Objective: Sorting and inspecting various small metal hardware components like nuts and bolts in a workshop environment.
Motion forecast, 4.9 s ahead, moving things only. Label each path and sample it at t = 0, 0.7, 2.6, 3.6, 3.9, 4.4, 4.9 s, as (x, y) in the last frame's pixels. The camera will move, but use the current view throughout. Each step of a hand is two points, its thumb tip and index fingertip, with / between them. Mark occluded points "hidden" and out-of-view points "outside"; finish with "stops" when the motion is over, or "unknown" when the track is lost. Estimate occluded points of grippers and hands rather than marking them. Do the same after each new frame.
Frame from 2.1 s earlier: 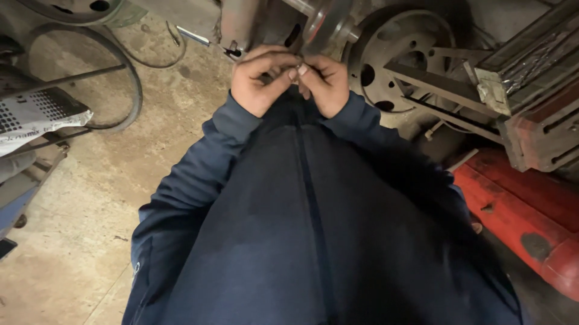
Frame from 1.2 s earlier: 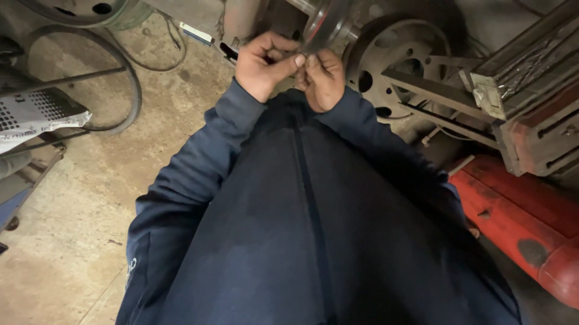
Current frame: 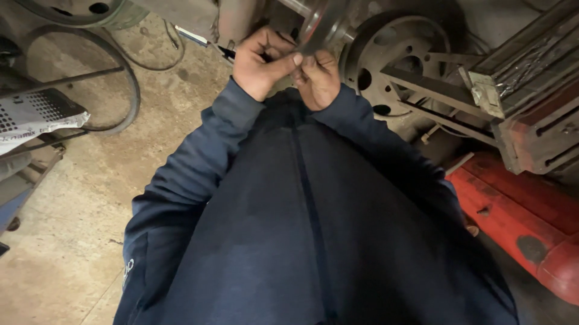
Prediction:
small metal nut: (303, 55) (301, 90) hidden hidden hidden hidden hidden
small metal nut: hidden hidden hidden hidden hidden (296, 70) (300, 58)
left hand: (297, 57)/(288, 54) (293, 94)/(289, 85) (349, 130)/(356, 120) (343, 128)/(346, 119) (331, 107)/(333, 97) (291, 75)/(291, 67) (295, 64)/(292, 55)
right hand: (309, 58)/(304, 67) (303, 97)/(298, 87) unknown

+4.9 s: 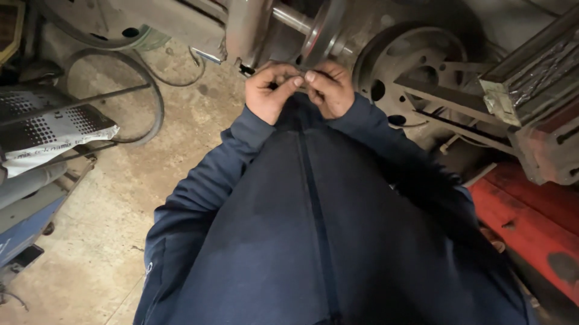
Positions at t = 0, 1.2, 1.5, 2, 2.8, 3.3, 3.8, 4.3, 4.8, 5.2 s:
left hand: (299, 81)/(296, 73) (298, 74)/(294, 67) (300, 72)/(296, 67) (294, 80)/(292, 75) (300, 72)/(298, 68) (297, 82)/(295, 76) (299, 69)/(294, 61) (295, 74)/(292, 64) (300, 75)/(295, 66) (300, 75)/(293, 69)

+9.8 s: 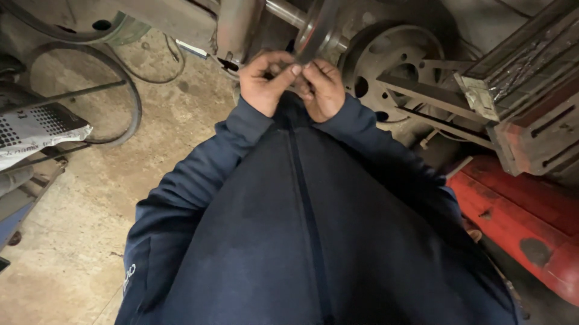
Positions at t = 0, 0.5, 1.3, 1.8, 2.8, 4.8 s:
small metal nut: (301, 65) (292, 67) (296, 65) (298, 64) (355, 123) hidden
left hand: (296, 69)/(292, 60) (286, 69)/(285, 62) (288, 72)/(287, 66) (290, 67)/(285, 64) (344, 123)/(343, 110) (342, 138)/(349, 130)
right hand: (308, 63)/(298, 70) (301, 72)/(298, 77) (305, 70)/(298, 75) (306, 66)/(301, 71) (363, 127)/(350, 124) unknown

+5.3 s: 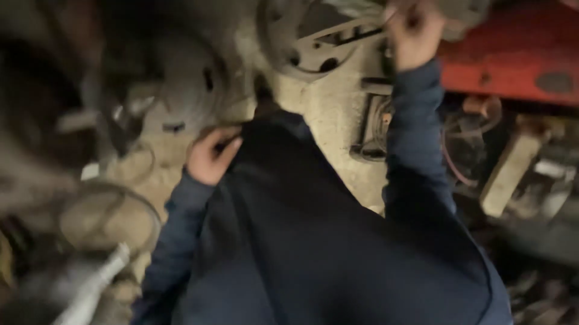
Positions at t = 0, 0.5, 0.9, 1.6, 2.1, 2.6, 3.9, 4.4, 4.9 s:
small metal nut: hidden (172, 136) (157, 127) (155, 123) (153, 124) (155, 122) (153, 122) (152, 120) (150, 127)
left hand: (237, 141)/(234, 129) (173, 143)/(168, 136) (157, 138)/(151, 133) (154, 129)/(146, 128) (148, 130)/(144, 126) (150, 128)/(144, 127) (151, 130)/(146, 125) (147, 129)/(141, 126) (143, 136)/(144, 133)

